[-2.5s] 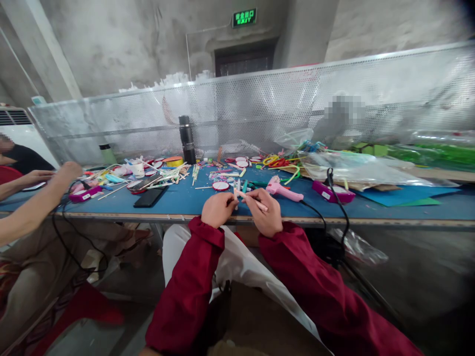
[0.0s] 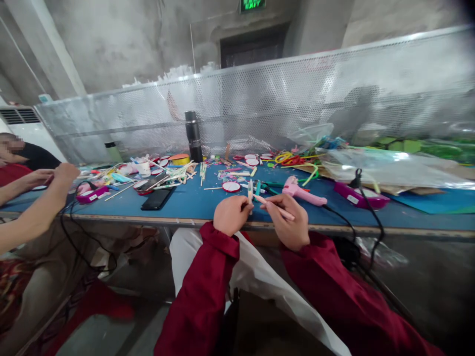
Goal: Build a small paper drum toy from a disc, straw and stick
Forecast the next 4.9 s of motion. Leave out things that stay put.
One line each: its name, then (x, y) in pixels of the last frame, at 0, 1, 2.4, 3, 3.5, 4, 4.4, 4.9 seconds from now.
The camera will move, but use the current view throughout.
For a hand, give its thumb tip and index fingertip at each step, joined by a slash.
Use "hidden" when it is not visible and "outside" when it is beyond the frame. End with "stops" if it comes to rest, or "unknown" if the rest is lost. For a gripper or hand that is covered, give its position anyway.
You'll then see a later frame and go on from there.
pink marker pen: (274, 208) (273, 195) (278, 199) (274, 194) (272, 199) stops
left hand: (253, 205)/(249, 211) (246, 197)/(245, 210) (253, 200)/(251, 209) stops
right hand: (269, 203)/(266, 204) (264, 205)/(257, 190) (268, 194)/(266, 190) (268, 189)/(263, 187) (265, 194)/(265, 198) (264, 193)/(264, 199) stops

